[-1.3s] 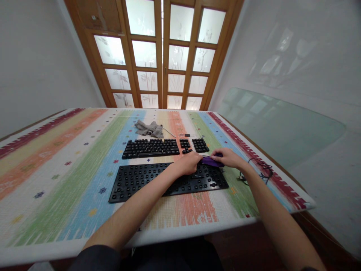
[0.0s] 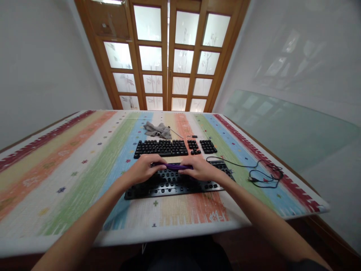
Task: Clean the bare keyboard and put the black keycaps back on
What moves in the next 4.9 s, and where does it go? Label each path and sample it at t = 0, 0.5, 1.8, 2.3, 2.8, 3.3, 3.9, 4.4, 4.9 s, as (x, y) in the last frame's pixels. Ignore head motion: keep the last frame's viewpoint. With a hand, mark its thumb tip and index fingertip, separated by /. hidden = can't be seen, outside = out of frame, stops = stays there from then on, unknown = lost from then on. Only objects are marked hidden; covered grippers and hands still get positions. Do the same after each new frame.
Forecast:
purple cleaning cloth: (174, 166) (138, 167) (133, 173) (135, 173) (138, 173) (145, 174) (155, 172) stops
left hand: (166, 166)/(167, 166) (134, 168)/(135, 166) (130, 175)/(132, 176) (130, 175)/(134, 176) (138, 179)/(136, 177) (145, 178)/(144, 177) (156, 180)/(153, 176) stops
right hand: (180, 171)/(182, 173) (150, 171)/(140, 167) (136, 175)/(139, 175) (138, 174)/(141, 173) (140, 174)/(143, 174) (148, 173)/(150, 173) (157, 173)/(160, 173) stops

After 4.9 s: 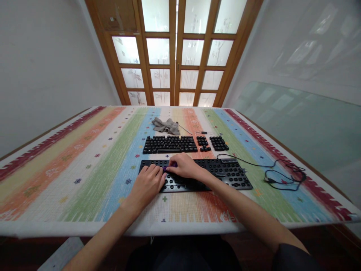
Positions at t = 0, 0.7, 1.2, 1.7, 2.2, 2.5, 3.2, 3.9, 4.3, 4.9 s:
purple cleaning cloth: (166, 169) (175, 168) (180, 168) (186, 168) (193, 167) (198, 166) (211, 166) (218, 166) (225, 166) (233, 166)
left hand: (166, 174)/(163, 174) (175, 177)/(172, 175) (180, 177)/(176, 175) (183, 176)/(181, 175) (190, 175)/(189, 174) (196, 174)/(194, 175) (208, 173)/(205, 173) (214, 170)/(212, 170) (218, 171)/(219, 170) (231, 174)/(228, 169)
right hand: (166, 169)/(169, 169) (176, 169)/(179, 169) (182, 169)/(185, 169) (187, 168)/(190, 168) (194, 168)/(197, 168) (199, 167)/(203, 168) (210, 167)/(215, 168) (218, 168)/(222, 169) (225, 167)/(229, 169) (235, 166)/(239, 168)

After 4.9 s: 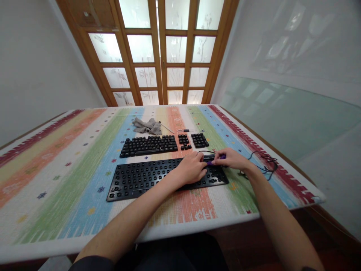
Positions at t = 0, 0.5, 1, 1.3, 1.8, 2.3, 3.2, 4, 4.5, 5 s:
purple cleaning cloth: (210, 163) (218, 162) (221, 161) (222, 161) (223, 161) (225, 159) (189, 186) (117, 178) (118, 180) (115, 181)
left hand: (207, 171)/(206, 166) (214, 170)/(212, 166) (217, 169)/(215, 165) (218, 168)/(216, 164) (221, 167)/(218, 163) (221, 163)/(219, 162) (184, 193)/(190, 187) (111, 180)/(115, 176) (109, 182)/(116, 182) (108, 184)/(114, 183)
right hand: (211, 163)/(216, 165) (219, 162)/(223, 164) (221, 160)/(225, 163) (222, 159)/(226, 161) (223, 158)/(226, 161) (224, 156)/(227, 160) (191, 187)/(193, 184) (124, 181)/(129, 180) (120, 183)/(127, 181) (117, 185)/(123, 185)

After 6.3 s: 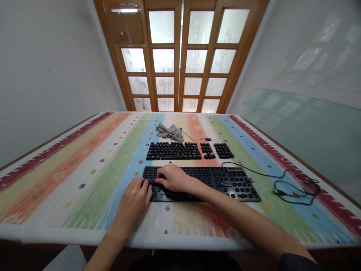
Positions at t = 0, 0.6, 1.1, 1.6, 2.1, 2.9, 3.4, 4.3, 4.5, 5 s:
purple cleaning cloth: (152, 181) (153, 180) (153, 181) (154, 181) (155, 180) (158, 181) (160, 180) (162, 179) (164, 179) (171, 179)
left hand: (149, 185)/(150, 188) (148, 182)/(149, 187) (163, 195)/(152, 187) (167, 202)/(152, 189) (162, 192)/(152, 188) (160, 191)/(156, 186) (161, 190)/(157, 186) (161, 190)/(160, 184) (162, 190)/(162, 185) (163, 191)/(168, 184)
right hand: (156, 181)/(158, 181) (156, 182)/(158, 181) (158, 181)/(158, 181) (159, 181)/(158, 181) (160, 182)/(159, 182) (163, 181)/(163, 180) (164, 181)/(164, 181) (167, 179)/(167, 180) (170, 179)/(169, 180) (177, 180)/(176, 181)

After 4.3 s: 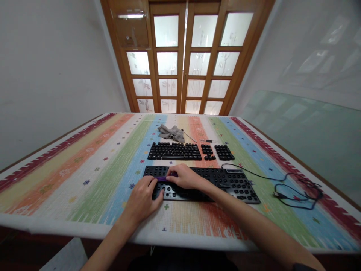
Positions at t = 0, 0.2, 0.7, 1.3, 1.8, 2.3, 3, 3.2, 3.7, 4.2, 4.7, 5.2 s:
purple cleaning cloth: (162, 178) (164, 178) (170, 179) (178, 180) (182, 181) (183, 181) (184, 181) (186, 181) (195, 181) (199, 181) (201, 181) (209, 181)
left hand: (161, 189)/(160, 183) (162, 189)/(162, 184) (163, 190)/(168, 184) (162, 191)/(171, 180) (168, 189)/(176, 180) (176, 180)/(178, 182) (176, 179)/(176, 179) (178, 179)/(179, 180) (186, 179)/(186, 181) (191, 179)/(189, 179) (192, 179)/(192, 177) (200, 180)/(198, 178)
right hand: (167, 179)/(167, 180) (169, 179)/(169, 179) (177, 180)/(176, 181) (185, 180)/(184, 181) (189, 181)/(188, 182) (189, 181)/(188, 183) (192, 181)/(190, 183) (194, 181)/(192, 182) (202, 182)/(201, 183) (206, 182)/(206, 183) (207, 182)/(206, 183) (215, 181)/(215, 183)

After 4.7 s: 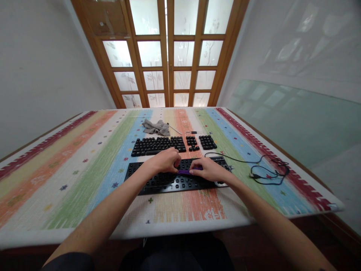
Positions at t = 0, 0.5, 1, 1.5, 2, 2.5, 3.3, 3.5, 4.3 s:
purple cleaning cloth: (184, 172) (192, 171) (202, 170) (204, 169) (205, 169) (206, 169) (209, 169) stops
left hand: (175, 171)/(175, 169) (183, 172)/(182, 169) (193, 170)/(191, 168) (196, 170)/(191, 167) (197, 169)/(193, 166) (198, 169)/(194, 166) (199, 168)/(198, 166) (200, 168)/(201, 168) (202, 168)/(204, 171)
right hand: (190, 172)/(190, 174) (198, 171)/(198, 172) (207, 169)/(207, 171) (210, 169)/(210, 170) (210, 169)/(211, 171) (211, 169)/(212, 171) (214, 168)/(214, 170) (215, 168)/(215, 170) (216, 167)/(217, 167)

